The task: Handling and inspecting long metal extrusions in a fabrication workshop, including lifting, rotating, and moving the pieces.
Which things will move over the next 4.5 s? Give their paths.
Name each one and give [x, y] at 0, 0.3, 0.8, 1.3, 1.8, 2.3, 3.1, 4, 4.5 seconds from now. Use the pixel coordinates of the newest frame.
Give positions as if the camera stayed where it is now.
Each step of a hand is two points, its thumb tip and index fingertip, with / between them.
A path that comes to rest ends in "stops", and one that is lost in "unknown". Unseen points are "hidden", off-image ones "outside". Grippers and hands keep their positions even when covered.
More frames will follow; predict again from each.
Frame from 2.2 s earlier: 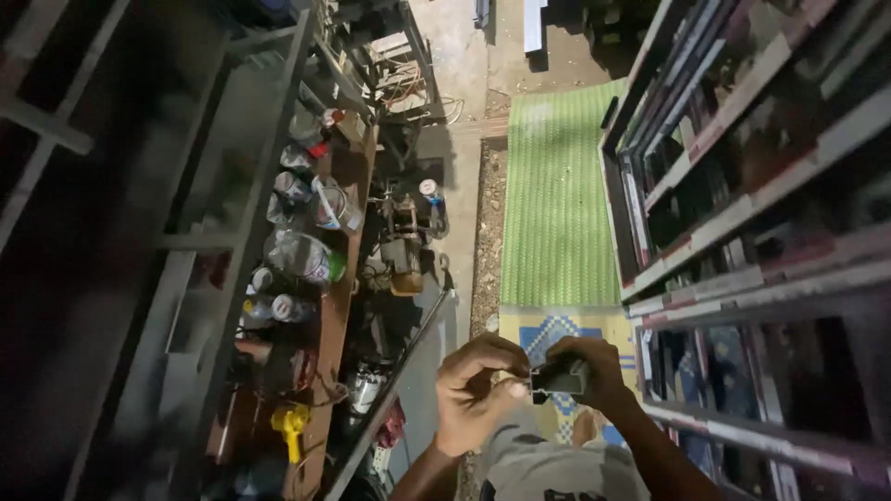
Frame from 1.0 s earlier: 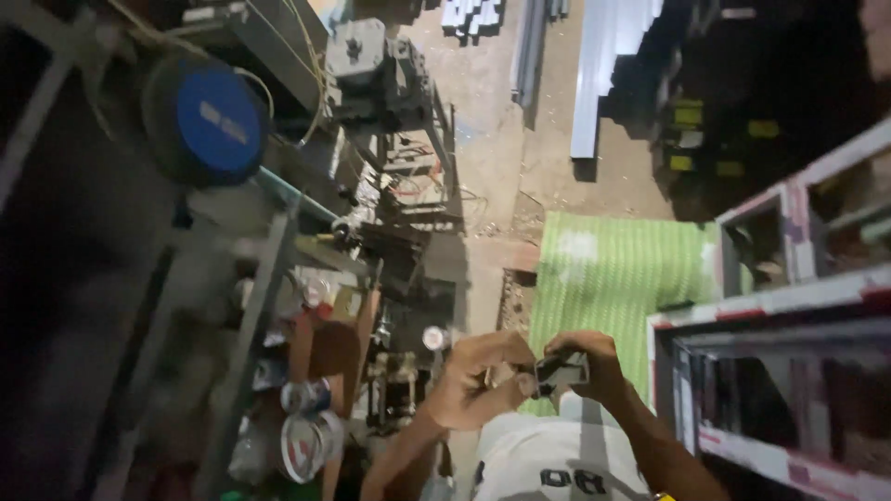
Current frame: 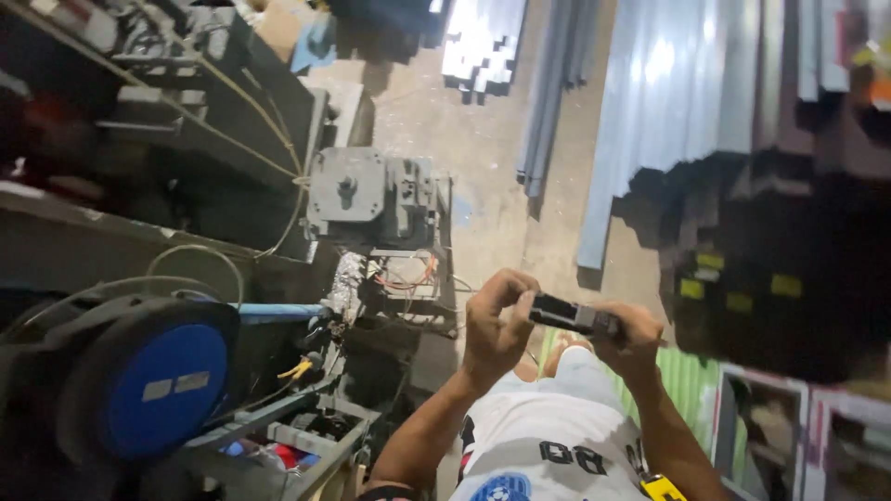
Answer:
long dark aluminium extrusion: [572, 316] [565, 197] [539, 19] outside outside outside outside outside outside
white printed protective film strip: hidden hidden [506, 8] outside outside outside outside outside outside
left hand: [529, 291]/[531, 305] [521, 196]/[520, 206] [450, 8]/outside outside outside outside outside outside outside
right hand: [581, 321]/[587, 313] [572, 199]/[582, 207] [537, 12]/[549, 40] outside outside outside outside outside outside

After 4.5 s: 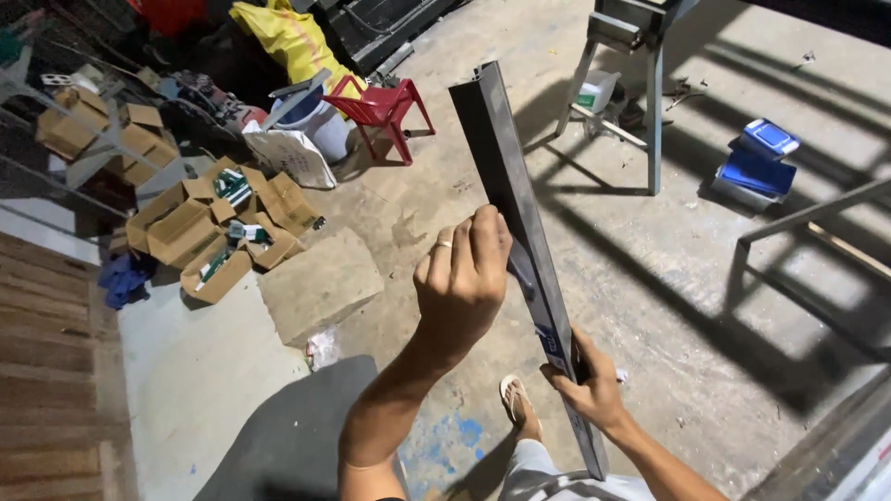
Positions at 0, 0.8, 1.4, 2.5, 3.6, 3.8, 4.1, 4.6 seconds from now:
long dark aluminium extrusion: [536, 278] [490, 181] [498, 178] [491, 183] [488, 185] [480, 188] [475, 185] [477, 178]
white printed protective film strip: [522, 271] [455, 150] [468, 143] [457, 149] [456, 162] [443, 163] [436, 155] [433, 165]
left hand: [484, 207]/[485, 216] [434, 71]/[429, 59] [452, 54]/[449, 53] [437, 67]/[434, 60] [438, 91]/[437, 84] [427, 92]/[419, 83] [414, 71]/[408, 67] [402, 92]/[401, 92]
right hand: [548, 369]/[561, 323] [493, 262]/[507, 218] [500, 259]/[511, 216] [490, 261]/[504, 221] [487, 267]/[499, 226] [481, 269]/[494, 229] [479, 260]/[492, 223] [480, 260]/[495, 221]

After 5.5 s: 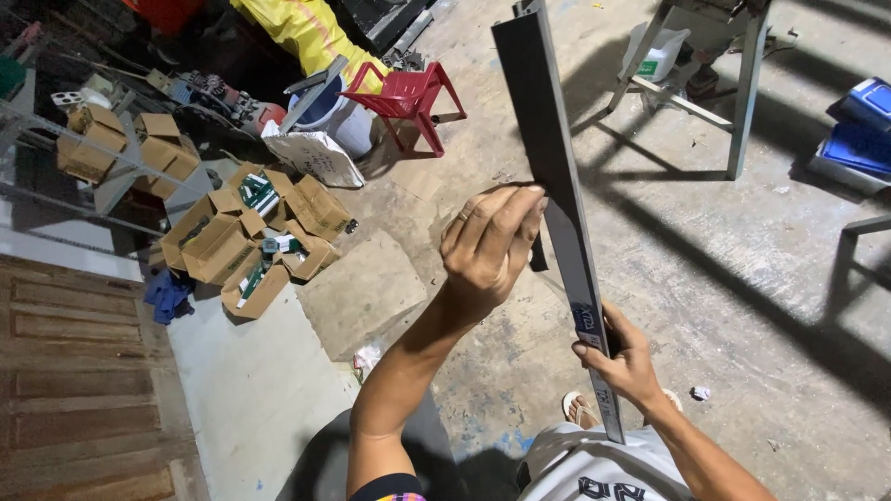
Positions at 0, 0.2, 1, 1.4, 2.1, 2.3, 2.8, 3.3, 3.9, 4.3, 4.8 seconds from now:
long dark aluminium extrusion: [568, 244] [567, 243] [552, 246] [556, 245] [612, 245] [610, 225] [516, 115] [598, 112] [671, 36] [639, 55] [607, 61]
white printed protective film strip: [539, 253] [540, 250] [532, 275] [534, 284] [529, 295] [594, 253] [594, 253] hidden hidden hidden hidden
left hand: [545, 199]/[544, 190] [539, 201]/[531, 183] [506, 189]/[501, 187] [516, 238]/[511, 239] [517, 288]/[514, 272] [516, 249]/[510, 191] [485, 84]/[483, 101] [447, 144]/[463, 150] [698, 1]/outside [645, 7]/outside [602, 12]/outside
right hand: [576, 347]/[589, 295] [576, 345]/[590, 295] [562, 344]/[576, 297] [562, 341]/[580, 293] [590, 304]/[627, 255] [591, 284]/[620, 232] [591, 173]/[583, 170] [703, 60]/[687, 64] [616, 91]/[633, 76] [633, 93]/[612, 98] [611, 95]/[598, 103]

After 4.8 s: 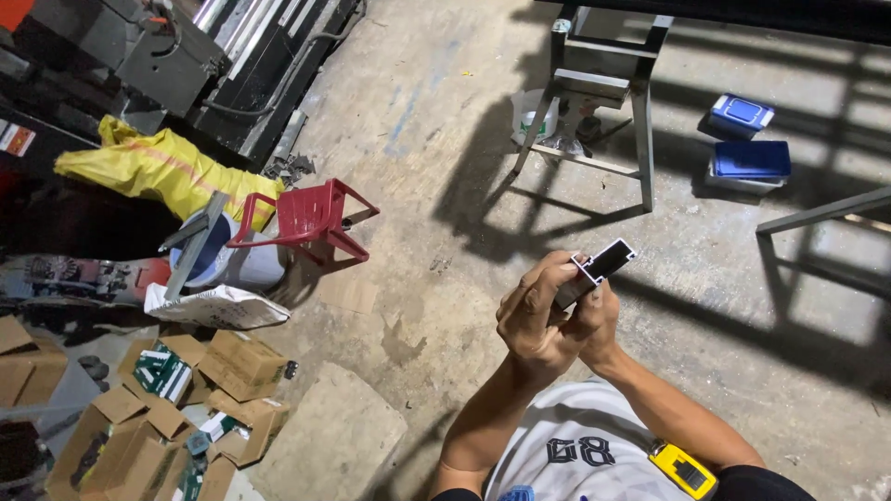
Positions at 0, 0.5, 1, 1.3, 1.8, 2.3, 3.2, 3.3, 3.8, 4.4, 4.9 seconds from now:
long dark aluminium extrusion: [588, 276] [589, 266] [599, 252] [586, 249] [571, 248] [563, 254] [571, 246] [574, 247] [576, 240] [555, 257] [543, 258]
left hand: [603, 290]/[575, 271] [602, 279]/[575, 261] [605, 265]/[589, 260] [569, 234]/[566, 224] [529, 220]/[537, 226] [537, 240]/[536, 239] [568, 243]/[547, 231] [571, 246]/[549, 234] [558, 235]/[555, 222] [533, 247]/[530, 253] [535, 264]/[524, 249]
right hand: [583, 274]/[565, 275] [577, 272]/[575, 283] [591, 270]/[576, 268] [549, 278]/[571, 256] [537, 282]/[563, 256] [534, 278]/[552, 253] [562, 271]/[565, 268] [567, 267]/[571, 264] [538, 263]/[559, 253] [526, 286]/[542, 264] [521, 300]/[535, 267]

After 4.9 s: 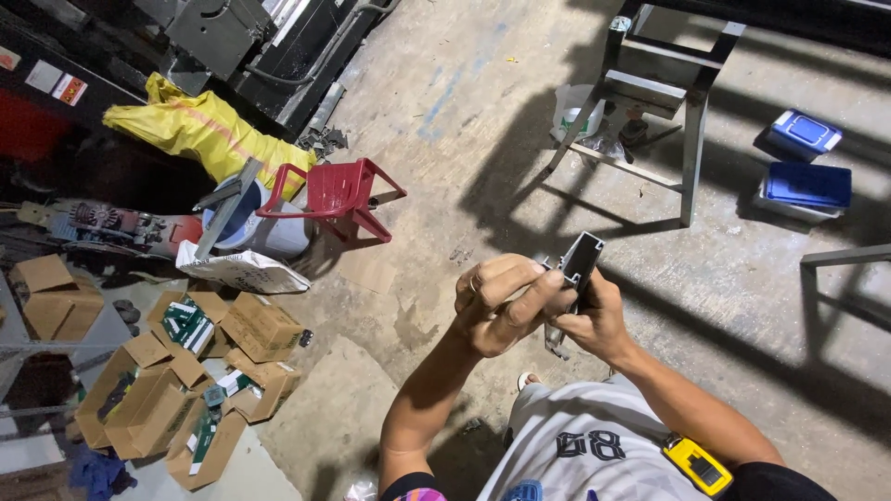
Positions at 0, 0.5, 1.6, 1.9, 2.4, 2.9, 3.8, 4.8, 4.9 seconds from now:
long dark aluminium extrusion: [574, 278] [566, 280] [555, 295] [548, 299] [540, 293] [535, 259] [524, 255] [531, 238] [532, 237]
dark protective film strip: hidden hidden hidden hidden [506, 291] [490, 257] [506, 307] [527, 319] [536, 316]
left hand: [565, 293]/[557, 277] [561, 322]/[551, 273] [535, 305]/[535, 296] [519, 317]/[516, 314] [511, 323]/[509, 315] [477, 272]/[482, 261] [511, 366]/[508, 349] [528, 414]/[527, 402] [503, 418]/[502, 419]
right hand: [543, 312]/[562, 281] [537, 310]/[551, 289] [532, 326]/[544, 300] [527, 332]/[534, 297] [529, 327]/[527, 290] [539, 301]/[549, 263] [540, 303]/[538, 259] [545, 283]/[543, 243] [546, 277]/[544, 240]

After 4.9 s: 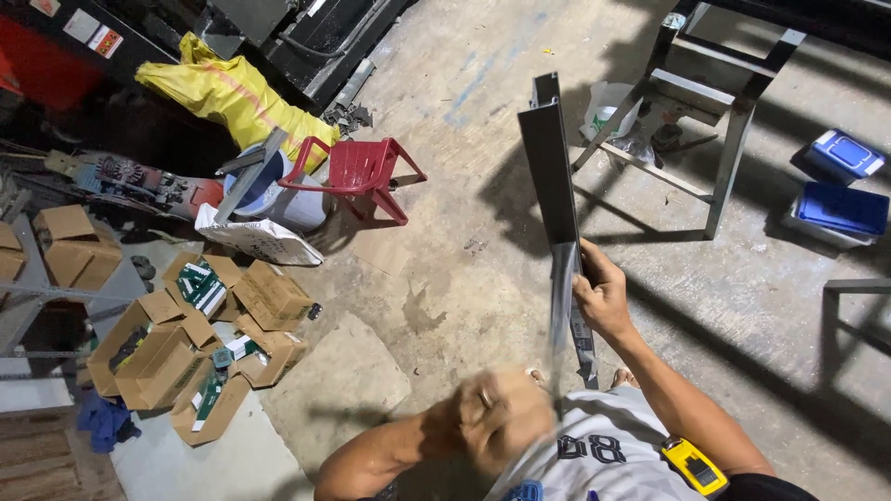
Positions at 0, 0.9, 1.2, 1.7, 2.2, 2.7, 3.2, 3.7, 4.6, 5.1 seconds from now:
long dark aluminium extrusion: [561, 234] [528, 230] [470, 200] [448, 198] [468, 197] [507, 197] [530, 205] [541, 212] [492, 215] [498, 222]
dark protective film strip: [560, 313] [510, 236] [465, 217] [471, 256] [492, 305] [517, 341] [519, 274] [529, 243] [528, 323] [532, 363]
left hand: [516, 411]/[516, 411] [512, 242]/[501, 240] [471, 236]/[457, 230] [472, 295]/[474, 293] [491, 374]/[485, 378] [501, 453]/[478, 468] [538, 309]/[510, 265] [539, 236]/[534, 235] [515, 389]/[513, 385] [510, 465]/[500, 461]
right hand: [572, 275]/[572, 238] [548, 306]/[567, 247] [550, 305]/[562, 259] [539, 306]/[542, 260] [542, 297]/[541, 253] [548, 285]/[550, 239] [547, 279]/[552, 235] [583, 272]/[553, 253] [555, 282]/[550, 270] [553, 274]/[547, 273]

